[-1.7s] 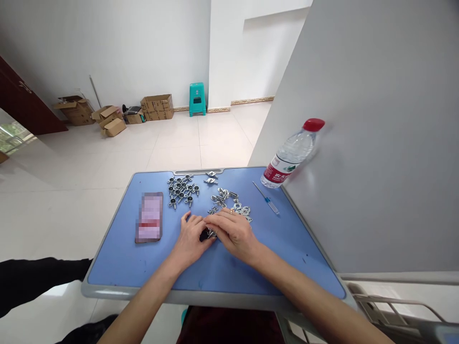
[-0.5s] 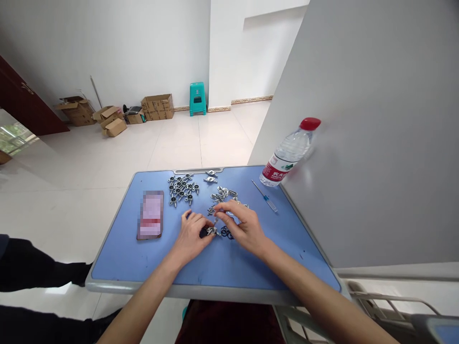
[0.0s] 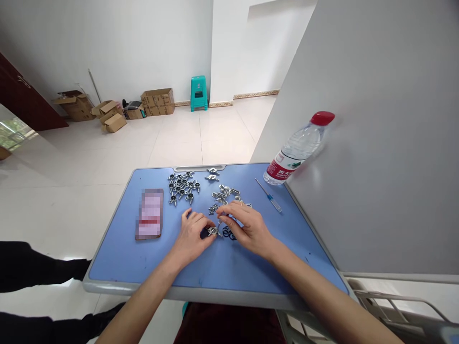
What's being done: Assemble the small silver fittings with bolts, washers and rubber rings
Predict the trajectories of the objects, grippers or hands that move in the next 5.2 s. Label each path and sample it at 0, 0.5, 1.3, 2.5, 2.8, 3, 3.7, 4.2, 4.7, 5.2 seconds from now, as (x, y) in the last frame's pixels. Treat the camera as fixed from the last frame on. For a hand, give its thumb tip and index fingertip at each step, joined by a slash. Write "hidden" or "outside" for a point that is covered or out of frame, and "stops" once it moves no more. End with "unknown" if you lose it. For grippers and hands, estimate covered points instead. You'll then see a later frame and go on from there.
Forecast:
silver fitting with bolt and washer: (212, 231) (212, 231) (210, 235) hidden hidden (201, 172) stops
silver fitting with dark center: hidden hidden hidden hidden hidden hidden (191, 223) (193, 233) (203, 235) (207, 235)
left hand: (213, 231)/(214, 231) (213, 231)/(213, 231) (208, 234)/(212, 234) (197, 172)/(198, 172) (201, 170)/(198, 172) (192, 178)/(194, 179) (192, 224)/(192, 219) (188, 240)/(198, 231) (200, 242)/(209, 231) (204, 238)/(209, 236)
right hand: (223, 215)/(216, 217) (220, 218)/(213, 221) (219, 215)/(210, 211) (247, 193)/(240, 193) (250, 193)/(242, 193) (249, 194)/(242, 193) (247, 197)/(240, 196) (247, 196)/(240, 194) (240, 199)/(234, 199) (237, 201)/(231, 202)

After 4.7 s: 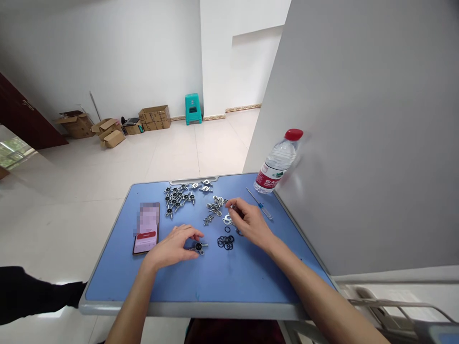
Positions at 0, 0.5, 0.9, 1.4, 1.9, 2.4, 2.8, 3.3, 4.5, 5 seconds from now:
small silver bolt: hidden hidden hidden hidden hidden (199, 232) (199, 230) (205, 243) stops
left hand: (196, 254)/(204, 243) (200, 251)/(204, 248) (202, 251)/(207, 248) (204, 251)/(207, 248) (206, 252)/(208, 247) (199, 228)/(203, 230) (200, 229)/(198, 227) (203, 253)/(203, 244) (201, 247)/(203, 247) (200, 247)/(203, 246)
right hand: (231, 210)/(226, 210) (229, 212)/(224, 213) (232, 208)/(231, 210) (220, 211)/(220, 212) (223, 213)/(220, 216) (207, 235)/(201, 238) (206, 232)/(203, 233) (213, 244)/(217, 250) (212, 241)/(212, 245) (227, 219)/(222, 221)

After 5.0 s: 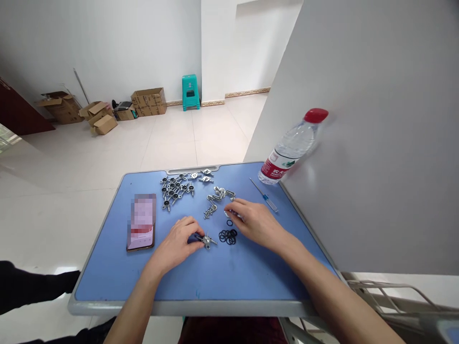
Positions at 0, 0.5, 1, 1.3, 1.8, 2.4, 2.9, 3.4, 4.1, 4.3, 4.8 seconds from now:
black rubber ring: (229, 223) (229, 223) (230, 222) (228, 222) (225, 221) (211, 227) (213, 224) (211, 237) hidden hidden hidden
left hand: (201, 242)/(204, 241) (191, 236)/(202, 239) (192, 234)/(202, 239) (191, 234)/(201, 239) (193, 224)/(199, 224) (205, 227)/(207, 229) (206, 233)/(207, 227) (205, 242)/(212, 225) (207, 243)/(207, 239) stops
right hand: (231, 212)/(225, 213) (239, 213)/(234, 217) (235, 221)/(233, 226) (244, 221)/(235, 225) (234, 220)/(232, 227) (219, 225)/(218, 229) (220, 224)/(216, 228) (215, 232)/(212, 236) (226, 225)/(223, 230) (228, 219)/(226, 223) (238, 208)/(231, 211)

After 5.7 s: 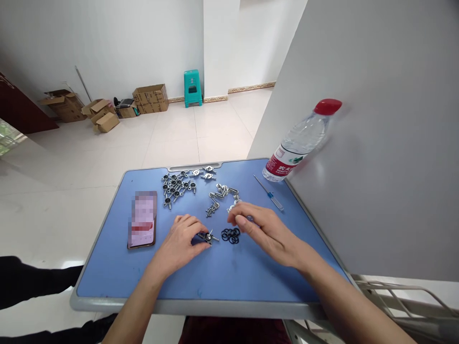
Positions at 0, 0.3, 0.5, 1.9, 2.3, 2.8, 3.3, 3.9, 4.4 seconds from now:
black rubber ring: (231, 223) (228, 225) (215, 234) (221, 223) (213, 230) (207, 237) stops
flat silver washer: hidden hidden hidden hidden hidden hidden hidden (245, 215) (215, 220)
left hand: (208, 243)/(208, 237) (208, 241)/(208, 237) (208, 240)/(207, 238) (207, 240)/(209, 235) (209, 241)/(216, 234) (205, 242)/(210, 228) (196, 219)/(191, 227) (192, 216)/(190, 220) (201, 224)/(202, 231)
right hand: (234, 218)/(229, 227) (231, 220)/(230, 231) (221, 229)/(221, 236) (228, 218)/(228, 226) (219, 229)/(221, 238) (238, 207)/(241, 220) (250, 208)/(246, 209) (253, 222)/(252, 222) (220, 220)/(210, 217)

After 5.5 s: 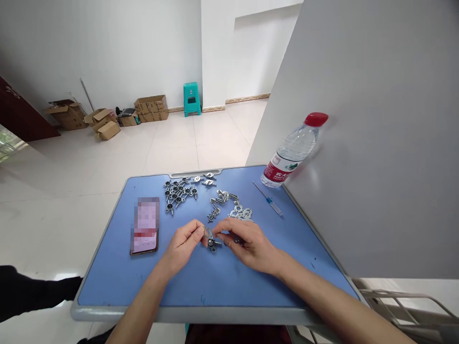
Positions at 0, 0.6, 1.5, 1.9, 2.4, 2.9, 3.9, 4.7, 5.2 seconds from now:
flat silver washer: (210, 233) (215, 223) (211, 243) (211, 243) (212, 243) (212, 246) stops
left hand: (206, 227)/(205, 243) (203, 234)/(201, 233) (207, 246)/(207, 242) (213, 249)/(209, 245) (210, 244)/(208, 245) (209, 247)/(208, 248) (208, 246)/(209, 250) (209, 248)/(210, 250) (210, 249)/(211, 249)
right hand: (221, 236)/(213, 238) (222, 224)/(221, 228) (223, 238)/(217, 244) (224, 237)/(221, 237) (223, 242)/(225, 246) (223, 248)/(228, 252) (225, 253)/(224, 255) (222, 247)/(220, 254) (223, 240)/(218, 243)

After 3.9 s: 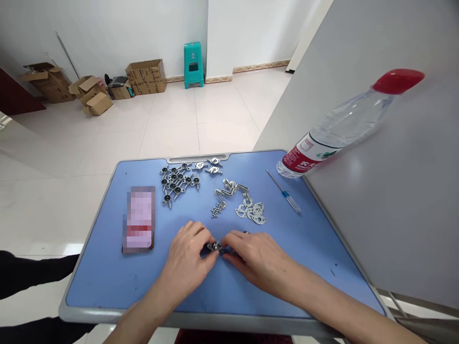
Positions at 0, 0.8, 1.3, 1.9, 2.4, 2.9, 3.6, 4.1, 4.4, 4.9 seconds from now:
left hand: (210, 246)/(213, 252) (211, 248)/(213, 252) (213, 249)/(214, 250) (214, 250)/(214, 252) (213, 247)/(213, 250) (212, 247)/(215, 250) (215, 248)/(220, 245) (216, 246)/(218, 250) stops
right hand: (230, 253)/(228, 255) (227, 247)/(225, 255) (229, 240)/(222, 243) (227, 241)/(221, 245) (229, 245)/(224, 252) (229, 251)/(231, 256) (229, 254)/(233, 259) (230, 252)/(232, 258) (231, 252)/(233, 258) (233, 244)/(234, 250)

